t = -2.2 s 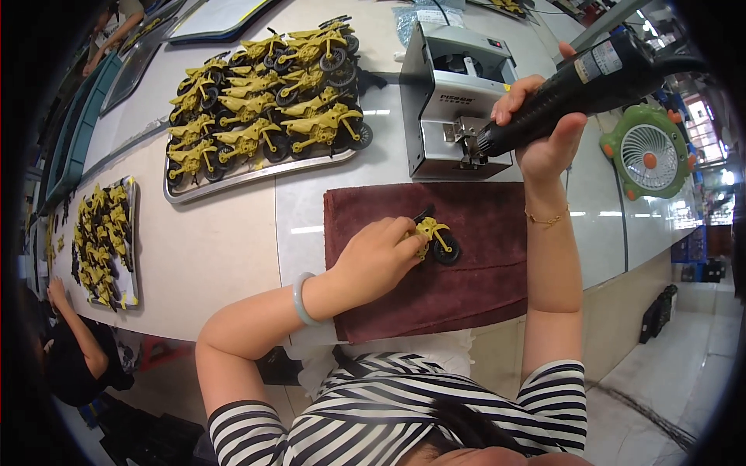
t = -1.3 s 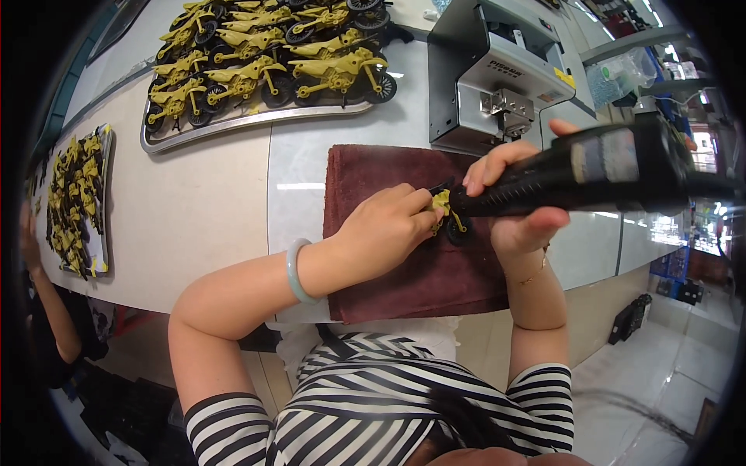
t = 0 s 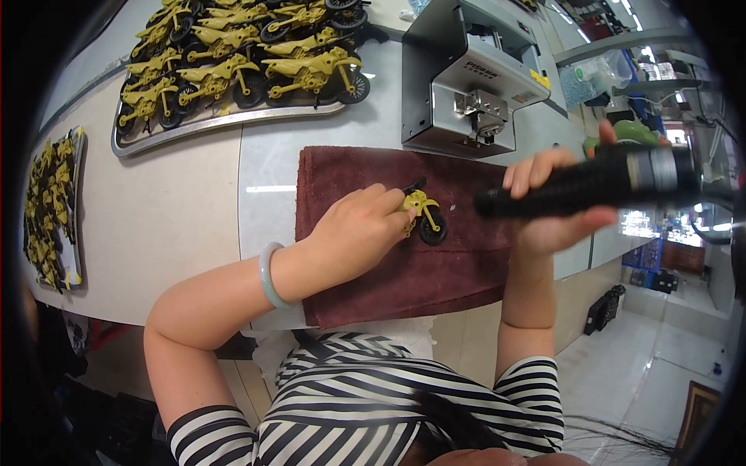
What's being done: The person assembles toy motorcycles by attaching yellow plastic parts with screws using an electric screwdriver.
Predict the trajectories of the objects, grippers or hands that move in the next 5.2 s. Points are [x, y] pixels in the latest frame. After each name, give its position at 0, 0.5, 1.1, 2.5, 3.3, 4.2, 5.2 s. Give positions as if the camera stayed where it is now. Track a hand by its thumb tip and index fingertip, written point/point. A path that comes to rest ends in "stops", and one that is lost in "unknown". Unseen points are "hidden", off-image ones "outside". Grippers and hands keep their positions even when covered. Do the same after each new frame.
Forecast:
black electric screwdriver: [589, 184] [554, 243] [624, 167] [534, 244] [581, 166] [477, 125] [603, 112]
yellow toy motorcycle: [410, 213] [408, 215] [409, 214] [412, 212] [409, 212] [393, 212] [417, 206]
left hand: [399, 232]/[408, 215] [401, 232]/[402, 221] [397, 236]/[407, 219] [396, 237]/[404, 217] [395, 246]/[406, 219] [397, 248]/[405, 224] [398, 226]/[411, 210]
right hand: [625, 240]/[596, 118] [557, 309]/[556, 183] [663, 229]/[649, 122] [516, 308]/[519, 180] [630, 230]/[593, 92] [463, 184]/[425, 81] [633, 135]/[621, 72]

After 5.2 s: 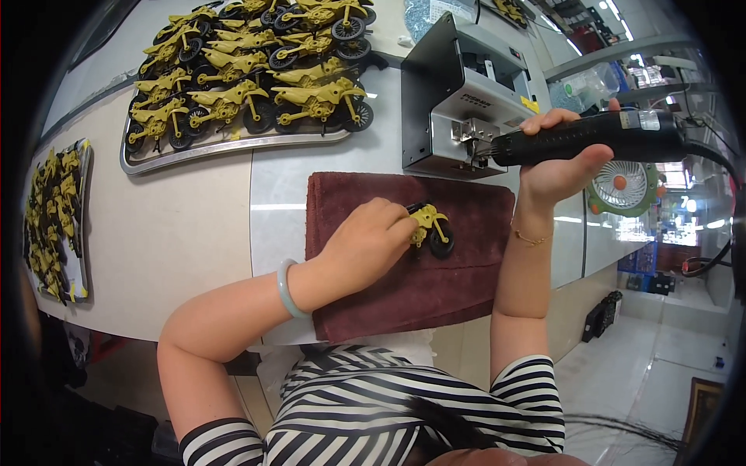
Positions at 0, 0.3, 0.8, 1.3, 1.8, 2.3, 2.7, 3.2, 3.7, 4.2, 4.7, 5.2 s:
black electric screwdriver: [589, 137] [578, 181] [502, 256] [501, 274] [580, 237] [546, 207] [547, 208] [545, 215] stops
yellow toy motorcycle: [417, 226] [413, 230] [416, 226] [418, 225] [380, 238] [197, 379] hidden hidden hidden hidden hidden hidden
yellow toy motorcycle: [230, 105] [230, 105] [230, 105] [230, 105] [230, 105] [230, 105] [227, 100] [116, 73] [377, 211] [393, 230] [400, 225] [401, 228]
left hand: [401, 245]/[413, 230] [382, 255]/[407, 228] [382, 254]/[399, 236] [388, 249]/[406, 237] [352, 266]/[377, 227] [152, 366]/[144, 341] [215, 119]/[218, 89] [133, 87]/[109, 72] [362, 232]/[357, 189] [398, 244]/[396, 208] [399, 239]/[395, 205] [402, 242]/[396, 211]
right hand: [614, 159]/[607, 97] [623, 222]/[601, 126] [515, 319]/[497, 191] [557, 368]/[562, 224] [617, 283]/[606, 187] [562, 227]/[540, 169] [563, 226]/[545, 173] [560, 237]/[543, 180] [561, 232]/[541, 174] stops

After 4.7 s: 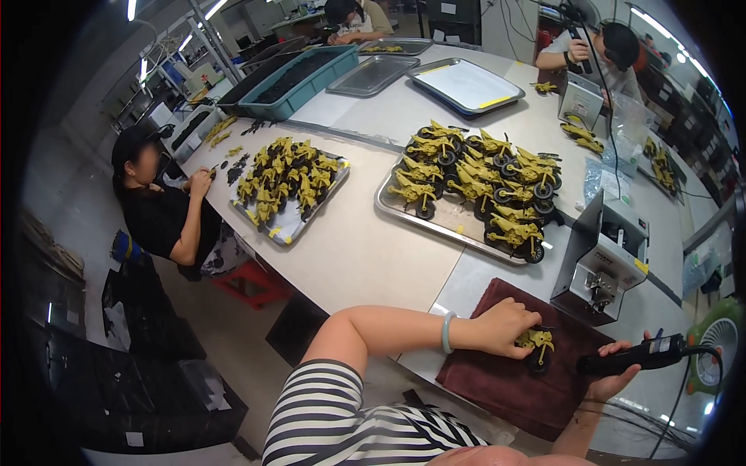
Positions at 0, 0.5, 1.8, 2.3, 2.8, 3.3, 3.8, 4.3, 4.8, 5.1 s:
black electric screwdriver: [634, 356] [632, 361] [634, 358] [634, 357] [645, 351] [639, 349] [634, 347] [628, 346] [681, 305] [666, 279]
right hand: [642, 368]/[644, 330] [641, 371]/[644, 334] [643, 367]/[648, 332] [642, 365]/[648, 331] [643, 363]/[619, 346] [643, 364]/[620, 345] [643, 367]/[618, 347] [647, 340]/[647, 322] [683, 316]/[698, 278] [667, 292]/[673, 245]

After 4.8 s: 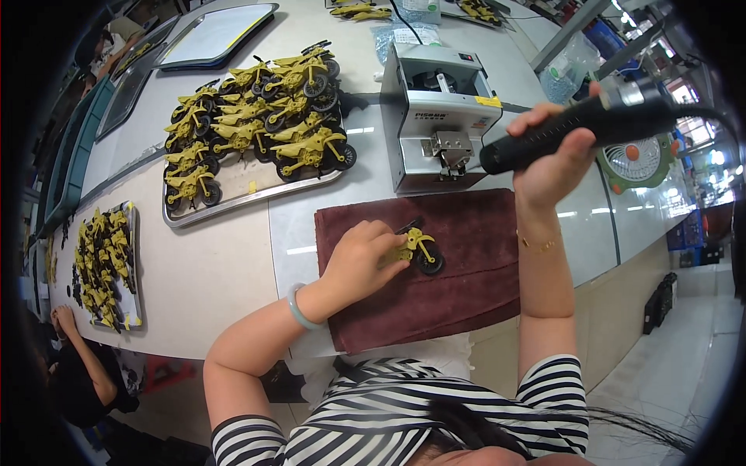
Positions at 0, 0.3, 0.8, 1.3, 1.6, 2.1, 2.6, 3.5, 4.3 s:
black electric screwdriver: [577, 126] [539, 102] [531, 99] [502, 187] [481, 183] [493, 188] [541, 106] [519, 243] [534, 117]
right hand: [591, 140]/[584, 88] [551, 118]/[527, 61] [551, 118]/[521, 55] [492, 238]/[486, 130] [462, 233]/[455, 155] [496, 247]/[476, 146] [552, 117]/[538, 63] [516, 286]/[506, 193] [557, 137]/[536, 74]

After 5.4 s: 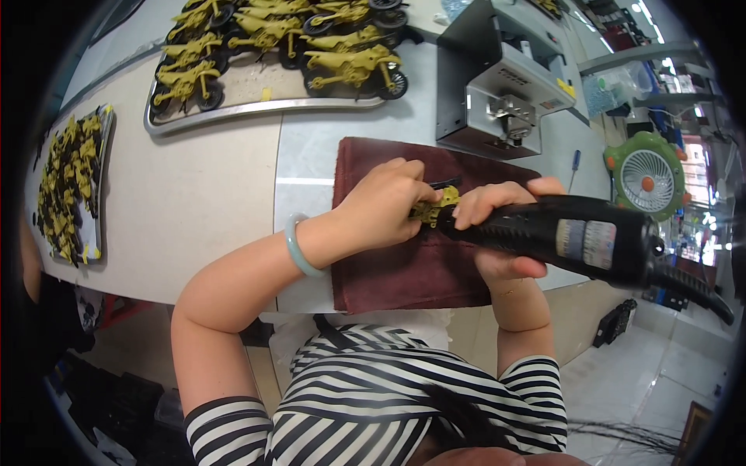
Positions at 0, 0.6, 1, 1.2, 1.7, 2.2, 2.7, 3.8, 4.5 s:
black electric screwdriver: [550, 233] [619, 121] [566, 247] [537, 250] [537, 250] [632, 135] [577, 179] [636, 242] [584, 202]
yellow toy motorcycle: [431, 210] [441, 208] [440, 210] [440, 207] [444, 207] [451, 208] [440, 210] [446, 208] [301, 219]
left hand: [412, 217]/[435, 199] [415, 232]/[433, 199] [414, 233]/[436, 201] [411, 232]/[436, 201] [417, 226]/[436, 198] [426, 245]/[444, 212] [425, 255]/[442, 221] [420, 247]/[441, 222] [290, 268]/[282, 156]
right hand: [531, 288]/[532, 170] [639, 147]/[625, 83] [573, 312]/[578, 162] [536, 312]/[553, 169] [491, 259]/[504, 199] [652, 168]/[645, 99] [600, 233]/[572, 105] [640, 303]/[644, 153] [589, 229]/[575, 160]

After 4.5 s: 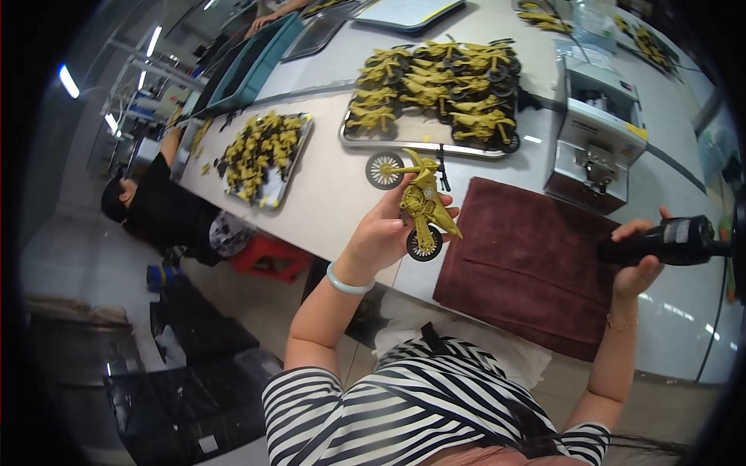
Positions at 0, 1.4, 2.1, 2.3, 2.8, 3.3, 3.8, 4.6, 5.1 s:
black electric screwdriver: [659, 242] [661, 238] [693, 170] [659, 126] [641, 194] [612, 195] [674, 203] [641, 263] [627, 264]
yellow toy motorcycle: [371, 120] [363, 113] [537, 241] [540, 242] [543, 244] stops
left hand: [402, 225]/[418, 166] [352, 129]/[353, 113] [520, 254]/[530, 231] [522, 254]/[535, 236] [525, 253]/[541, 236] stops
right hand: [654, 264]/[659, 204] [660, 253]/[660, 202] [706, 196]/[699, 144] [662, 142]/[668, 94] [646, 219]/[648, 144] [596, 220]/[601, 168] [682, 245]/[680, 141] [637, 311]/[664, 209] [621, 308]/[640, 221]

